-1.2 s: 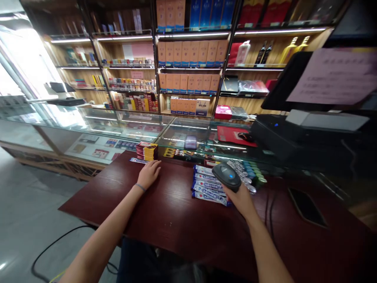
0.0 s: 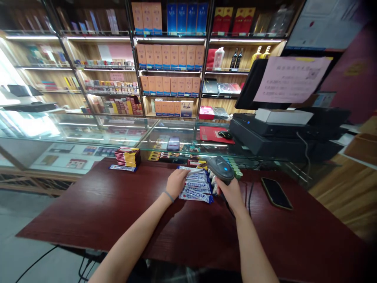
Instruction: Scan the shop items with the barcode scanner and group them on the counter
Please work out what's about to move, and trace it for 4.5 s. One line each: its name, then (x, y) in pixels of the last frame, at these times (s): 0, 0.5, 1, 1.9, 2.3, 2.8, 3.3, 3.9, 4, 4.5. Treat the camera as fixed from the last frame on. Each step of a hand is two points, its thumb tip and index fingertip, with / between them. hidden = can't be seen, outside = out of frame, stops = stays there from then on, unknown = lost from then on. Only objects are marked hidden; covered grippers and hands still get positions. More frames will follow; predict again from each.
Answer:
black handheld barcode scanner: (221, 169) (197, 179) (188, 187) (194, 182) (195, 182) (196, 182) (200, 176) (218, 169) stops
blue and white snack stick packet: (191, 170) (162, 173) (163, 174) (131, 167) (123, 170) (126, 170) (120, 169) stops
left hand: (185, 175)/(191, 171) (161, 171)/(163, 169) (161, 171)/(164, 169) (127, 170)/(132, 166) (118, 174)/(123, 173) (119, 171)/(124, 170) (133, 172)/(135, 167) (185, 180)/(189, 175) (190, 180)/(194, 176) (196, 179)/(198, 178)
right hand: (214, 177)/(217, 181) (196, 188)/(197, 177) (189, 197)/(187, 180) (192, 191)/(195, 179) (193, 190)/(196, 178) (193, 190)/(197, 177) (196, 184)/(199, 176) (212, 177)/(216, 179) stops

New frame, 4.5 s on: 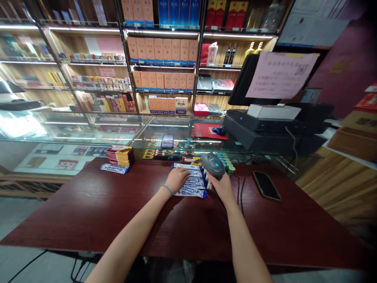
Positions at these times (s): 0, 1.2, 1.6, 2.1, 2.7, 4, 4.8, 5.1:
black handheld barcode scanner: (213, 165) (185, 181) (186, 180) (186, 180) (189, 180) (213, 167) (213, 167) (191, 177)
blue and white snack stick packet: (191, 172) (155, 171) (149, 167) (114, 167) (116, 170) (110, 171) stops
blue and white snack stick packet: hidden hidden hidden hidden hidden (188, 179) (164, 167) (152, 171)
left hand: (190, 176)/(192, 174) (155, 170)/(157, 170) (149, 165)/(149, 163) (111, 173)/(113, 167) (106, 174)/(116, 170) (180, 186)/(184, 179) (163, 165)/(167, 165) (152, 166)/(155, 168)
right hand: (206, 172)/(209, 173) (185, 192)/(184, 179) (186, 190)/(186, 178) (185, 188)/(186, 177) (187, 187)/(190, 176) (206, 175)/(209, 176) (206, 176)/(209, 176) (190, 187)/(191, 174)

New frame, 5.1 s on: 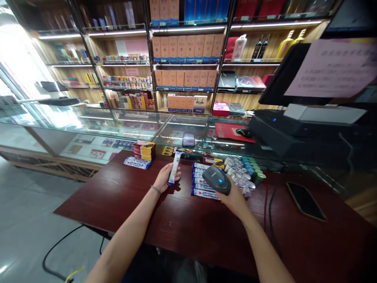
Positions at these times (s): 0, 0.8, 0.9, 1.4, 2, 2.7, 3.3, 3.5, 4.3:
black handheld barcode scanner: (217, 179) (209, 185) (210, 184) (209, 184) (202, 186) (211, 183) (224, 180) (233, 178) (251, 178)
blue and white snack stick packet: (174, 168) (174, 167) (173, 167) (142, 156) (136, 166) stops
blue and white snack stick packet: hidden hidden hidden hidden hidden hidden hidden (209, 183) (216, 183)
left hand: (175, 163)/(177, 165) (174, 164)/(176, 165) (172, 162)/(174, 162) (143, 158)/(144, 153) (136, 169)/(140, 166) (134, 167)/(140, 163) (158, 172)/(160, 164) (185, 180)/(187, 170) (213, 183)/(216, 180)
right hand: (216, 189)/(217, 176) (211, 195)/(209, 182) (210, 195)/(209, 181) (208, 193)/(208, 180) (203, 195)/(202, 180) (209, 191)/(211, 178) (222, 189)/(223, 177) (230, 188)/(230, 181) (244, 186)/(248, 190)

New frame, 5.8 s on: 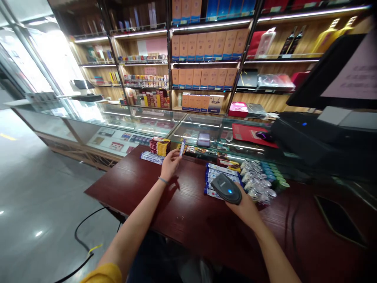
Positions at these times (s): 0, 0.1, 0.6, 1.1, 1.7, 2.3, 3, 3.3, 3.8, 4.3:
black handheld barcode scanner: (227, 189) (226, 189) (227, 189) (227, 188) (229, 186) (252, 183) (267, 184) (264, 183) (233, 187) (235, 186)
blue and white snack stick packet: (181, 150) (175, 152) (151, 161) stops
blue and white snack stick packet: hidden hidden hidden hidden hidden (226, 197) (232, 199) (214, 169) (201, 169) (200, 168)
left hand: (181, 157)/(179, 151) (173, 157)/(172, 150) (149, 164)/(154, 162) (151, 162)/(156, 160) (155, 165)/(158, 160) (206, 182)/(209, 172) (230, 201)/(232, 199) (213, 172)/(216, 172) (201, 164)/(205, 169) (200, 164)/(204, 166)
right hand: (226, 199)/(226, 184) (226, 199)/(226, 184) (226, 197)/(226, 184) (225, 195)/(227, 183) (226, 195)/(228, 182) (246, 192)/(248, 183) (259, 192)/(260, 188) (255, 191)/(256, 187) (233, 198)/(234, 182) (234, 198)/(235, 184)

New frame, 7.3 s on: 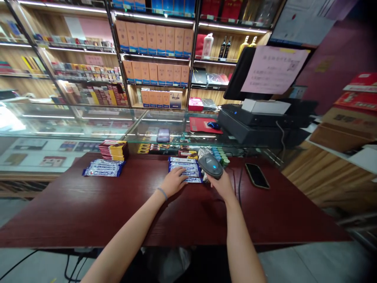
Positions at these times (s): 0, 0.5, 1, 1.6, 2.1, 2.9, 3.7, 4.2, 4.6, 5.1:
black handheld barcode scanner: (211, 166) (209, 166) (190, 174) (188, 176) (189, 174) (180, 179) (173, 182) (176, 180) (190, 171) (207, 166)
blue and white snack stick packet: (190, 180) (173, 160) (164, 164) (164, 164) (162, 161) (112, 168) (96, 178) stops
left hand: (187, 183)/(189, 178) (170, 164)/(174, 164) (163, 162)/(167, 164) (163, 161)/(167, 164) (163, 162)/(164, 158) (115, 173)/(118, 165) (93, 178)/(105, 171) (101, 180)/(109, 170) (141, 174)/(144, 163) (182, 175)/(185, 167)
right hand: (206, 174)/(208, 166) (203, 173)/(207, 167) (190, 183)/(192, 169) (189, 185)/(190, 173) (189, 183)/(191, 172) (180, 188)/(182, 175) (175, 190)/(175, 177) (177, 188)/(179, 174) (188, 181)/(191, 169) (203, 175)/(207, 163)

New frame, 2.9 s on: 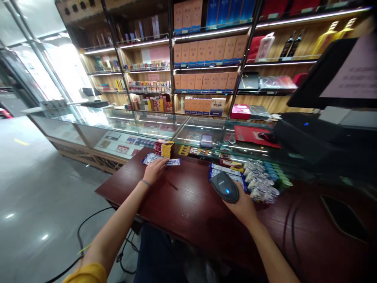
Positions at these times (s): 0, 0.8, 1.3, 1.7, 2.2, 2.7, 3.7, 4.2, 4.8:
black handheld barcode scanner: (225, 187) (216, 189) (221, 188) (237, 182) (260, 182) (262, 183) (241, 186) (233, 190) (232, 189)
blue and white snack stick packet: (169, 162) (155, 167) stops
blue and white snack stick packet: hidden hidden hidden (226, 184) (226, 184) (233, 184) (202, 167) (203, 167) (201, 164)
left hand: (167, 166)/(170, 160) (150, 167)/(157, 164) (154, 170)/(161, 163) (186, 173)/(189, 164) (225, 184)/(230, 177) (228, 184)/(234, 180) (202, 167)/(203, 165) (202, 168)/(204, 165) (201, 164)/(199, 158)
right hand: (225, 196)/(228, 183) (218, 196)/(219, 184) (221, 195)/(223, 182) (234, 192)/(239, 180) (254, 190)/(260, 179) (257, 191)/(262, 180) (239, 195)/(243, 180) (233, 199)/(234, 189) (233, 198)/(234, 185)

